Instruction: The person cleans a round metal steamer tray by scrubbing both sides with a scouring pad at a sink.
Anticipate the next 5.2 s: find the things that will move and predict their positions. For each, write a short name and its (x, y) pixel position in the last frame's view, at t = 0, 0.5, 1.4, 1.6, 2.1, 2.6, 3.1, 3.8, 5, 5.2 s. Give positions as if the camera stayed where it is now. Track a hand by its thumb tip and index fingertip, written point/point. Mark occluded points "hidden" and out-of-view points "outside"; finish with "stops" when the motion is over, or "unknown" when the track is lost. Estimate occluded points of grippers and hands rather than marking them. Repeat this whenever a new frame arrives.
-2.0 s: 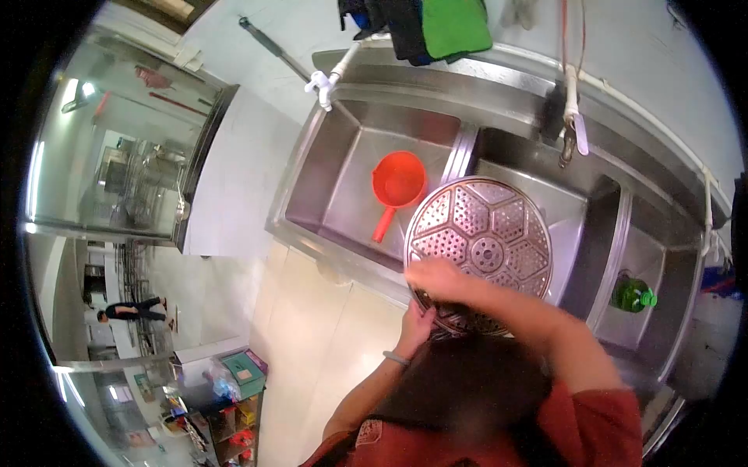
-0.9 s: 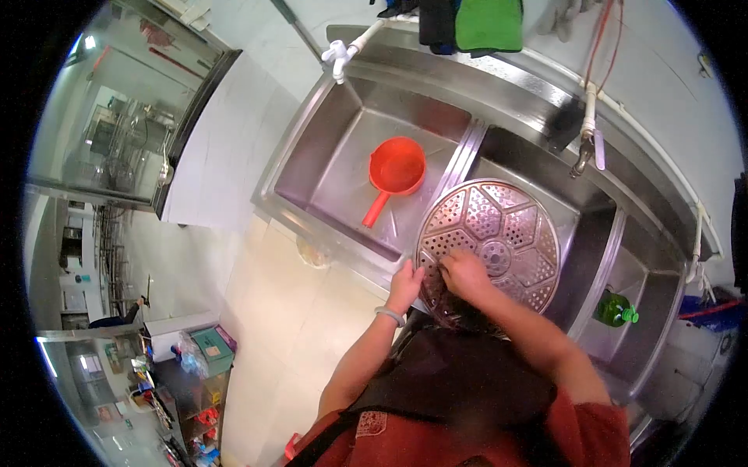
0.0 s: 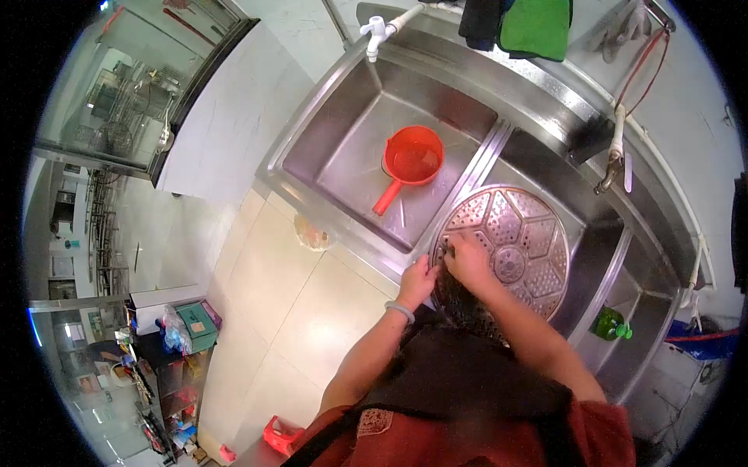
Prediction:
round perforated metal steamer tray: (504, 259) (502, 258) (505, 259) (502, 258) (504, 257) (504, 258) (504, 256) (503, 247) (485, 257) (488, 254)
dark gray scouring pad: (450, 278) (460, 291) (444, 274) (448, 280) (440, 284) (440, 260) (441, 264) (449, 222) (434, 237) (422, 262)
left hand: (437, 266)/(429, 265) (438, 267)/(428, 265) (436, 267)/(428, 262) (435, 266)/(427, 263) (430, 273)/(429, 259) (432, 273)/(432, 260) (430, 272)/(429, 257) (444, 288)/(443, 274) (412, 258)/(407, 237) (412, 257)/(408, 237)
right hand: (449, 253)/(449, 244) (463, 287)/(461, 271) (441, 245)/(443, 244) (452, 259)/(451, 257) (432, 267)/(430, 263) (439, 242)/(437, 238) (440, 242)/(440, 239) (451, 227)/(445, 211) (437, 219)/(434, 215) (421, 246)/(419, 243)

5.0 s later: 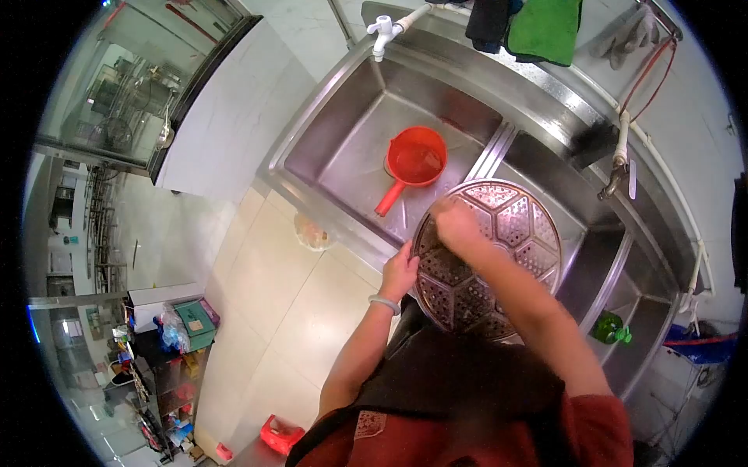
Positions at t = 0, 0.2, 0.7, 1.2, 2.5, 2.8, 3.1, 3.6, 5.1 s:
round perforated metal steamer tray: (489, 259) (491, 256) (490, 256) (494, 256) (497, 253) (499, 244) (497, 244) (496, 240) (428, 220)
dark gray scouring pad: (437, 239) (426, 264) (455, 238) (438, 238) (431, 263) (447, 222) (441, 225) (458, 217) (577, 337)
left hand: (415, 259)/(411, 238) (415, 259)/(411, 238) (413, 262)/(410, 243) (421, 268)/(417, 254) (421, 254)/(415, 249) (423, 253)/(414, 252) (422, 254)/(413, 253) (423, 256)/(415, 256) (592, 335)/(595, 311)
right hand: (441, 221)/(438, 217) (425, 248)/(423, 245) (453, 208)/(450, 203) (453, 215)/(449, 208) (429, 252)/(428, 246) (448, 199)/(447, 192) (439, 204)/(438, 199) (454, 186)/(457, 183) (600, 325)/(603, 311)

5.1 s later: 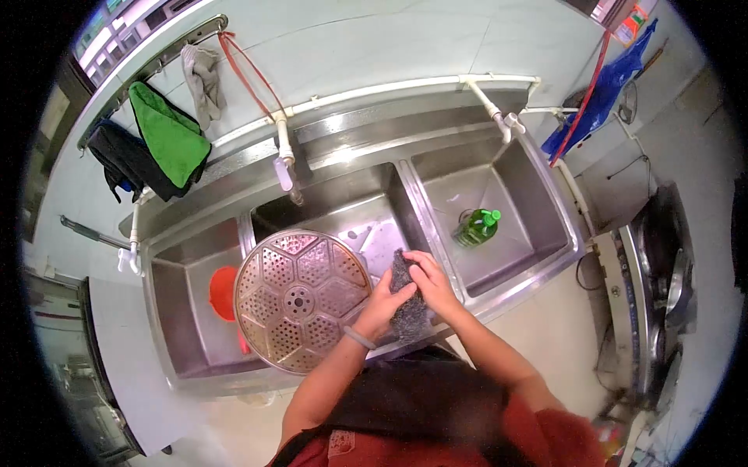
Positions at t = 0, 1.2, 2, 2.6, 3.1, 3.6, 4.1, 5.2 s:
round perforated metal steamer tray: (302, 301) (302, 301) (302, 301) (302, 301) (342, 263) (341, 269) (299, 299) (324, 324)
dark gray scouring pad: (407, 298) (466, 229) (463, 223) (405, 267) (407, 293) (394, 285) (335, 264) (291, 344)
left hand: (414, 283)/(404, 262) (463, 222)/(455, 213) (459, 217)/(454, 205) (355, 267)/(343, 259) (305, 269)/(295, 271) (310, 254)/(309, 251) (257, 344)/(263, 336) (297, 368)/(295, 368)
right hand: (412, 269)/(406, 256) (484, 207)/(481, 196) (484, 196)/(484, 179) (398, 253)/(394, 245) (403, 288)/(406, 279) (392, 277)/(393, 264) (349, 274)/(327, 251) (269, 328)/(269, 326)

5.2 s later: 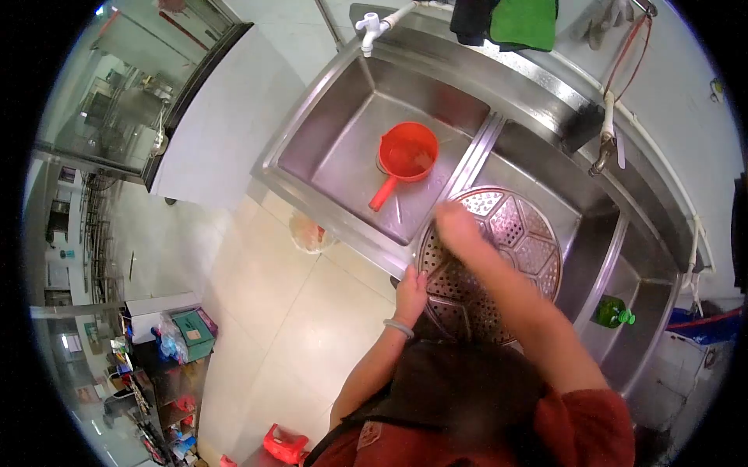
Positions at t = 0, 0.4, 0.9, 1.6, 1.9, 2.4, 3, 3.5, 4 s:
round perforated metal steamer tray: (490, 264) (493, 262) (490, 259) (490, 252) (490, 254) (491, 255) (491, 257) (464, 254) (491, 255)
dark gray scouring pad: (444, 250) (433, 263) (451, 226) (437, 251) (443, 251) (470, 236) (481, 192) (410, 263) (440, 274)
left hand: (423, 272)/(418, 270) (424, 272)/(420, 269) (424, 273)/(420, 266) (425, 271)/(421, 261) (423, 271)/(421, 264) (424, 272)/(421, 264) (429, 271)/(424, 265) (409, 314)/(408, 312) (425, 272)/(420, 268)
right hand: (441, 218)/(441, 216) (435, 234)/(433, 230) (452, 202)/(451, 198) (446, 263)/(437, 242) (446, 237)/(439, 228) (459, 207)/(454, 199) (490, 192)/(487, 186) (412, 279)/(401, 271) (446, 278)/(435, 264)

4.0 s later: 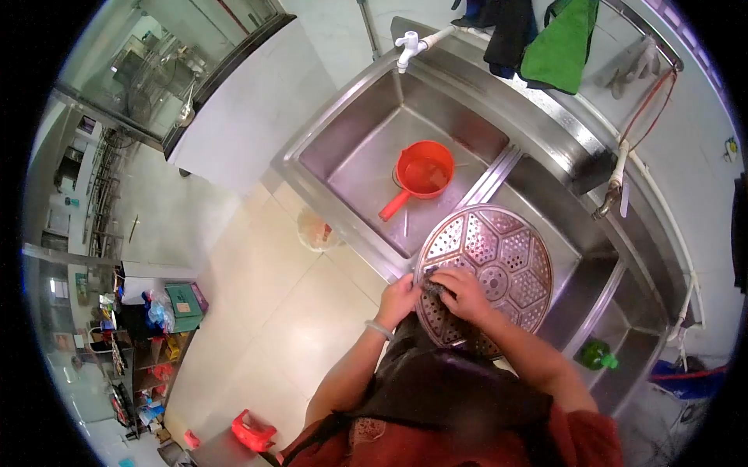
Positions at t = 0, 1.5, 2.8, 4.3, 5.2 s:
dark gray scouring pad: (436, 290) (456, 253) (440, 251) (462, 252) (448, 261)
left hand: (422, 286)/(418, 282) (419, 275)/(415, 270) (422, 278)/(420, 264) (425, 272)/(419, 268) (424, 271)/(417, 267)
right hand: (441, 295)/(433, 279) (452, 224)/(450, 223) (444, 266)/(439, 250) (456, 213)/(452, 207) (449, 264)/(450, 258)

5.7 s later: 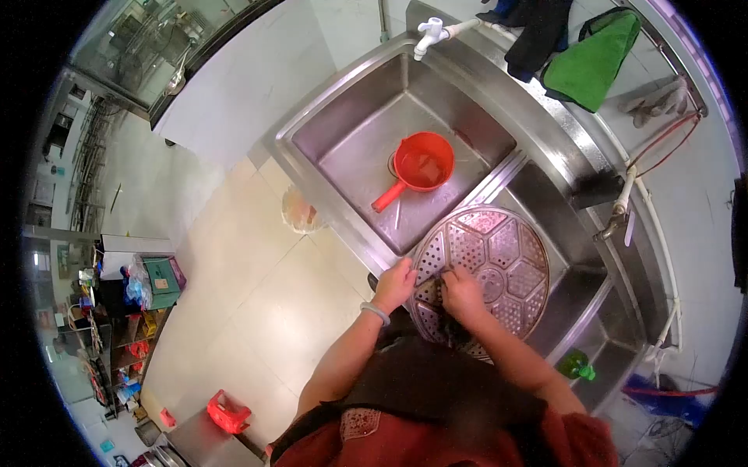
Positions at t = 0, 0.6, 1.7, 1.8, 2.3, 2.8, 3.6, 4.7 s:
round perforated metal steamer tray: (483, 281) (465, 265) (460, 263) (461, 261) (459, 264) (472, 265) (477, 275) (483, 278)
dark gray scouring pad: (445, 294) hidden hidden hidden hidden hidden hidden (448, 248)
right hand: (445, 280)/(446, 272) (453, 238)/(454, 231) (444, 232)/(449, 218) (434, 256)/(440, 236) (433, 259)/(436, 248) (435, 275)/(429, 268) (427, 271)/(422, 266) (445, 236)/(444, 232)

